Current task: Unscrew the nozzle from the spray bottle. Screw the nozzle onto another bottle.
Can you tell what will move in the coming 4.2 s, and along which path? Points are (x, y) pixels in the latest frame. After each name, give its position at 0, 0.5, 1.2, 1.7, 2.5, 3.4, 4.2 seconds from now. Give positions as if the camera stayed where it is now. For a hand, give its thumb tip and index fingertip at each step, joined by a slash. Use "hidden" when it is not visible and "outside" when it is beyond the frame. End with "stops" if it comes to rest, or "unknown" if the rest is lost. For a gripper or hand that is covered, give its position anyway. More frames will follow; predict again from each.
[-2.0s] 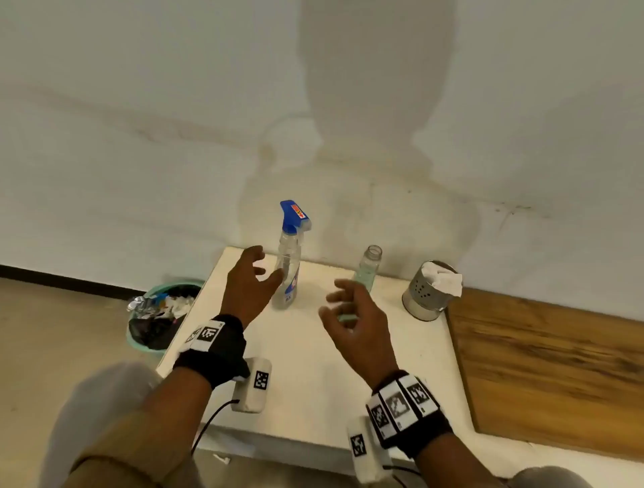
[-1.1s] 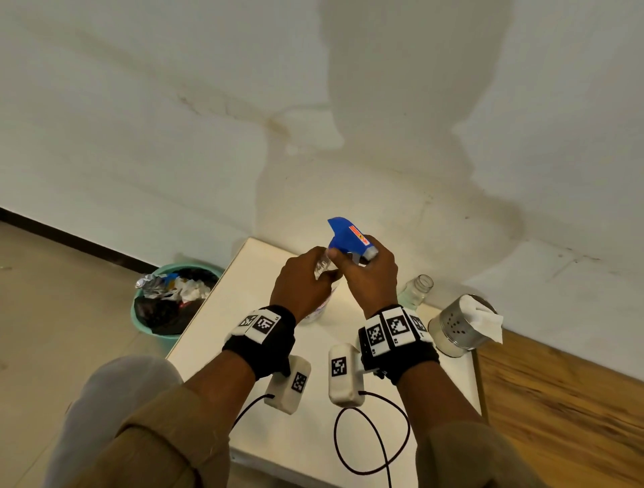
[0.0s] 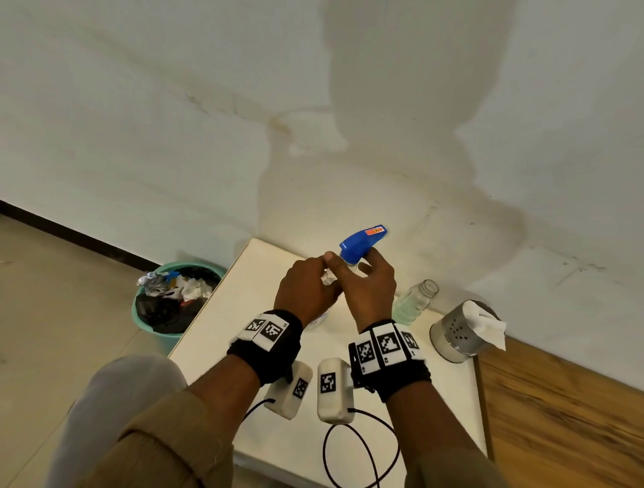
blue spray nozzle: (360, 244) (359, 241) (401, 202) (527, 122) (637, 155) (556, 226) (439, 274)
bottle of green liquid: (410, 307) (410, 307) (410, 307) (410, 307) (410, 307) (406, 324) (402, 325)
left hand: (343, 275)/(335, 265) (349, 274)/(339, 263) (352, 280)/(339, 262) (349, 287)/(336, 265) (368, 277)/(337, 220) (414, 349)/(402, 293) (411, 342)/(404, 294)
right hand: (334, 251)/(351, 245) (342, 255)/(354, 244) (374, 223)/(385, 213) (475, 157)/(493, 135) (562, 189)/(578, 164) (517, 249)/(535, 228) (424, 293)/(432, 279)

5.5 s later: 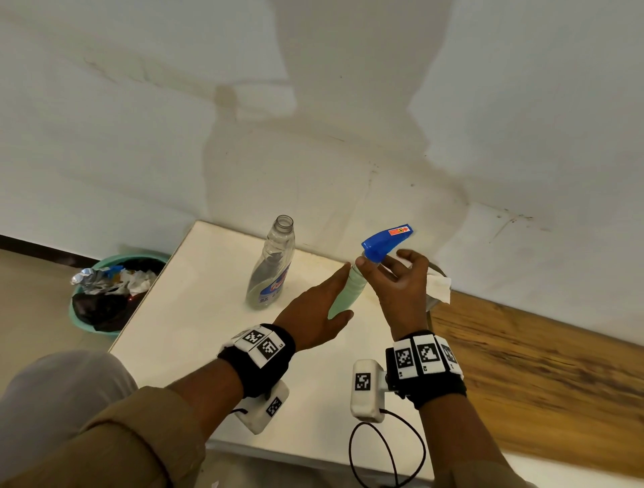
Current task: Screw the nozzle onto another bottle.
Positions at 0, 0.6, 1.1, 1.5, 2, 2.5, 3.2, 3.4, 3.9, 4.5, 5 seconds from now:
blue spray nozzle: (384, 242) (391, 249) (389, 251) (386, 254) (385, 257) (388, 263) (382, 275) (382, 281) (389, 281) (374, 269) (382, 275)
bottle of green liquid: (347, 292) (349, 293) (349, 292) (350, 293) (348, 294) (347, 297) (345, 302) (344, 306) (351, 314) (348, 303) (358, 325)
left hand: (356, 312)/(352, 262) (356, 315)/(354, 266) (355, 306)/(351, 265) (355, 305)/(351, 267) (358, 305)/(353, 270) (358, 304)/(355, 273) (365, 306)/(357, 277) (366, 312)/(356, 281) (368, 317)/(363, 291) (367, 308)/(362, 286) (358, 319)/(364, 290)
right hand: (365, 259)/(395, 249) (365, 257)/(379, 246) (368, 257)/(385, 254) (370, 262)/(386, 252) (369, 267)/(388, 253) (368, 263)/(387, 264) (360, 269)/(383, 273) (359, 274)/(384, 276) (367, 276)/(387, 279) (360, 290)/(376, 262) (376, 290)/(373, 273)

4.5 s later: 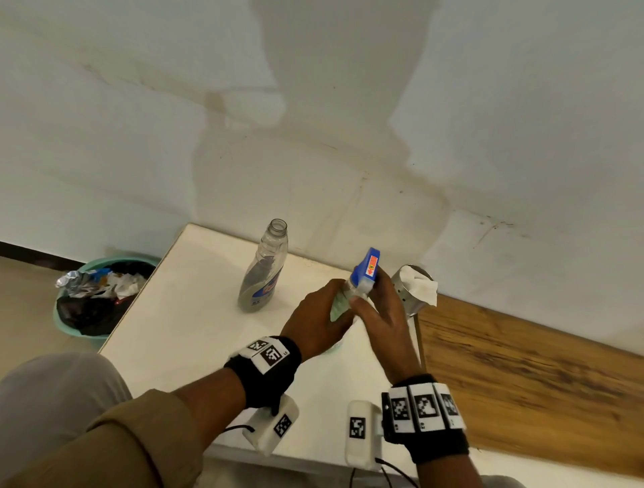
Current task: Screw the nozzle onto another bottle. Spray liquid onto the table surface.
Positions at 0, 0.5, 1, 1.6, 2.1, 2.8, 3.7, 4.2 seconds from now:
blue spray nozzle: (365, 272) (372, 278) (383, 282) (401, 299) (374, 364) (368, 393) (363, 394) (362, 397)
bottle of green liquid: (340, 305) (350, 326) (354, 335) (360, 380) (357, 462) outside stops
left hand: (359, 310)/(353, 289) (350, 321)/(355, 293) (350, 342)/(344, 323) (360, 347)/(359, 337) (315, 310)/(313, 309) (310, 316)/(306, 316) (329, 351)/(337, 348) (316, 348)/(327, 330)
right hand: (352, 292)/(367, 266) (366, 292)/(364, 276) (364, 294)/(386, 286) (377, 290)/(376, 296) (352, 359)/(355, 367) (349, 395)/(350, 415) (342, 392)/(351, 412) (345, 396)/(353, 419)

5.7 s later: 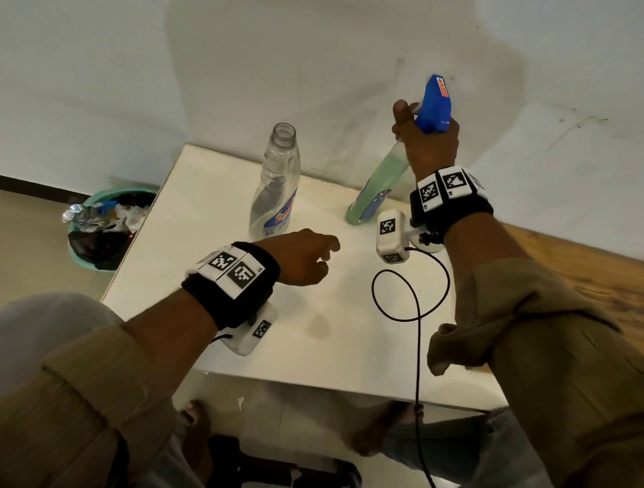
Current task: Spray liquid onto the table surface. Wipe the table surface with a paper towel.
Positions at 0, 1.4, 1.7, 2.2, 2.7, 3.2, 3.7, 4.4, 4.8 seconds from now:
white paper towel: hidden (468, 191) (498, 197) (421, 226) (381, 257) (370, 260) (326, 269) (340, 260) (400, 266)
left hand: (326, 264)/(338, 248) (332, 263)/(337, 252) (331, 266)/(334, 255) (374, 233)/(371, 216) (365, 235)/(360, 217) (341, 232)/(340, 222) (339, 228)/(338, 221) (333, 230)/(332, 223) (336, 231)/(332, 222)
right hand: (397, 96)/(407, 112) (484, 196)/(473, 215) (528, 189)/(517, 191) (449, 223)/(442, 208) (400, 255)/(393, 241) (371, 285)/(375, 261) (294, 301)/(311, 275) (302, 296)/(324, 262) (361, 274)/(402, 265)

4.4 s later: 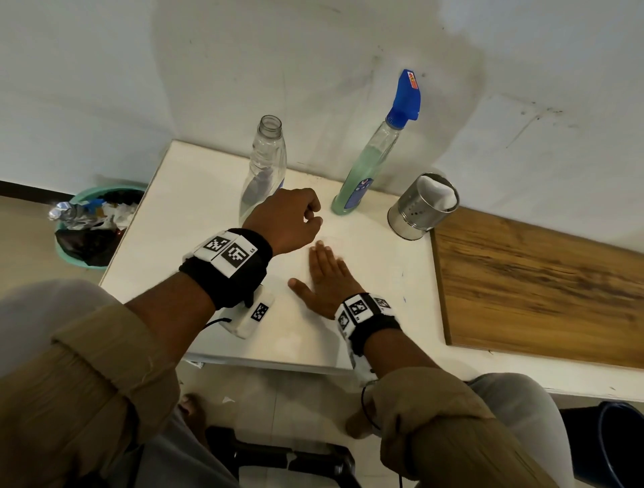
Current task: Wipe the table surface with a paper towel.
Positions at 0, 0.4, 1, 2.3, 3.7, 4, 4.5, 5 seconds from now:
white paper towel: (327, 248) (383, 252) (369, 258) (348, 254) (340, 257) (294, 261) (320, 247) (390, 267)
left hand: (319, 216)/(317, 210) (321, 217)/(318, 209) (319, 227)/(314, 218) (253, 312)/(280, 232) stops
right hand: (291, 282)/(312, 250) (347, 260)/(385, 252) (331, 285)/(364, 261) (336, 300)/(347, 265) (355, 255)/(351, 252) (302, 277)/(299, 268) (305, 288)/(317, 253) (362, 296)/(388, 275)

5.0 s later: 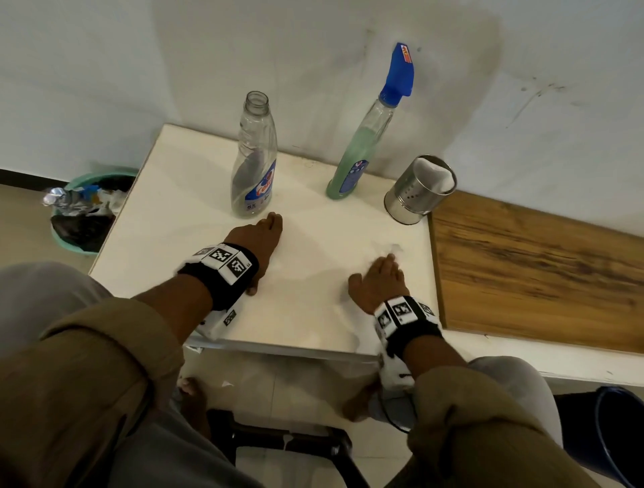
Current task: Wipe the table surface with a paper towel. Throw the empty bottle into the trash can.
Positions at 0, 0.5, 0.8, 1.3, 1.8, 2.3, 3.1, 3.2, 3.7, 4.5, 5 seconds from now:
white paper towel: (385, 252) (339, 212) (375, 230) (373, 256) (372, 261) (371, 268) (341, 265) (346, 260) (312, 254) hidden hidden
left hand: (247, 292)/(275, 212) (248, 292)/(276, 211) (248, 294)/(275, 211) (247, 294)/(275, 211) (248, 291)/(274, 206) (247, 294)/(275, 210) (304, 250)/(326, 221) (324, 262)/(342, 225) (313, 243)/(319, 244) (62, 140)/(65, 123) (92, 88)/(113, 85)
right hand: (357, 281)/(384, 260) (333, 251)/(336, 220) (372, 250)/(373, 245) (374, 261)/(373, 257) (294, 235)/(294, 226) (378, 275)/(369, 273) (343, 269)/(343, 256) (350, 264)/(348, 249) (323, 278)/(316, 246) (305, 291)/(293, 282) (298, 293)/(287, 284)

